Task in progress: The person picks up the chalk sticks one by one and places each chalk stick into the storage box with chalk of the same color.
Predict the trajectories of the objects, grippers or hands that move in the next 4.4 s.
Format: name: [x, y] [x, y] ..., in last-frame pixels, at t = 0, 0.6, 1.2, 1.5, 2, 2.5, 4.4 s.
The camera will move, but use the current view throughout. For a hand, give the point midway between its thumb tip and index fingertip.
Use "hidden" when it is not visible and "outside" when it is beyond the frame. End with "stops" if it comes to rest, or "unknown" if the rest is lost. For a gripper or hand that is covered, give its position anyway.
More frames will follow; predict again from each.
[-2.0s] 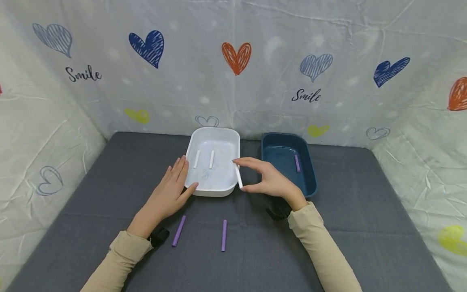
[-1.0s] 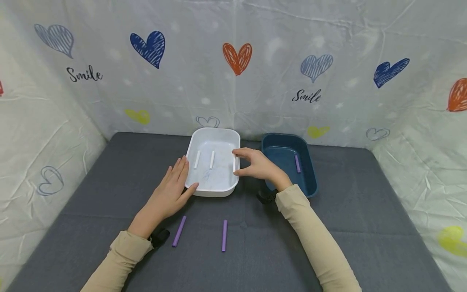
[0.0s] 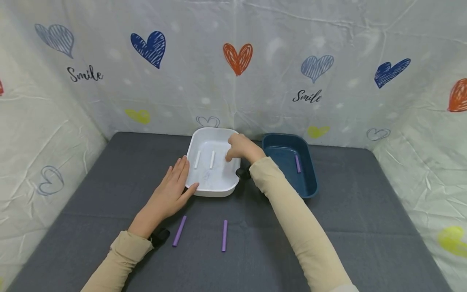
right hand: [214, 152] [212, 155] [215, 158] [215, 158] [216, 159] [213, 157] [209, 160]

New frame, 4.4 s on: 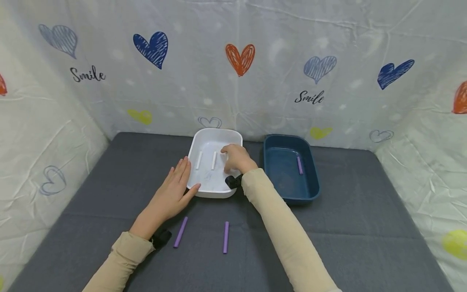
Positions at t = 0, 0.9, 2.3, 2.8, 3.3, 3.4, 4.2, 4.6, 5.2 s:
right hand: [211, 161] [210, 147] [247, 153] [281, 165] [294, 175] [290, 178] [289, 182] stops

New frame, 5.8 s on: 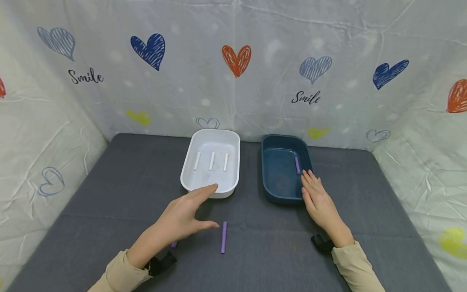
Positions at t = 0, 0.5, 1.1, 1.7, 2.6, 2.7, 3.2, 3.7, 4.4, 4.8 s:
purple chalk stick: [224, 237] [224, 237] [224, 237] [224, 237] [231, 233] [232, 231] [236, 228] [240, 225] [247, 220] [254, 216]
left hand: [205, 203] [215, 224] [217, 232] [213, 232] [221, 227] [222, 226] [225, 223] unknown

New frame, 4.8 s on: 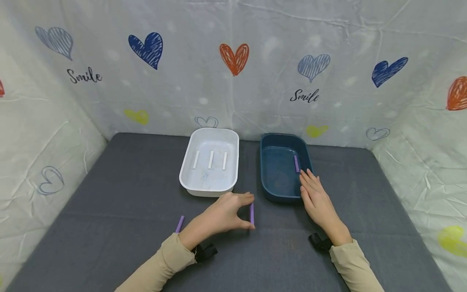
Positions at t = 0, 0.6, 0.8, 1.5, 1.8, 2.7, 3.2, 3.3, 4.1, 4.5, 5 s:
purple chalk stick: [252, 214] [264, 207] [268, 204] [276, 190] [279, 180] [292, 158] [293, 149] [292, 149] [288, 155] [287, 159] [285, 164]
left hand: [241, 210] [253, 204] [256, 201] [264, 187] [267, 179] [278, 157] [279, 148] [278, 148] [274, 154] [274, 159] [272, 165]

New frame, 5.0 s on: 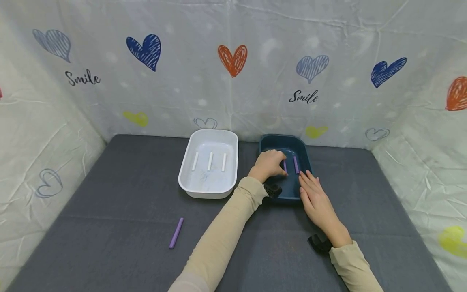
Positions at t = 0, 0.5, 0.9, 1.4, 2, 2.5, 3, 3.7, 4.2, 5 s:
left hand: [272, 166] [270, 168] [270, 170] [269, 169] [272, 164] [275, 154] [274, 151] [266, 150] [254, 150] [225, 153]

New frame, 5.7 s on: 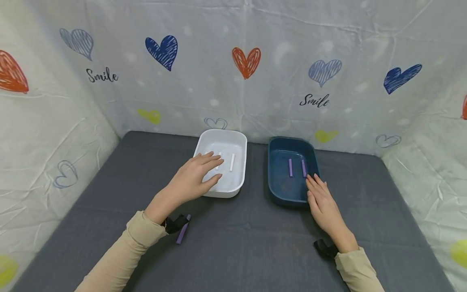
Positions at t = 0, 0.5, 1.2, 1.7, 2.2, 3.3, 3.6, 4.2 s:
purple chalk stick: [183, 230] [183, 230] [183, 230] [183, 230] [184, 230] [189, 227] [191, 226] [205, 226]
left hand: [209, 168] [196, 192] [183, 221] [175, 225] [175, 226] unknown

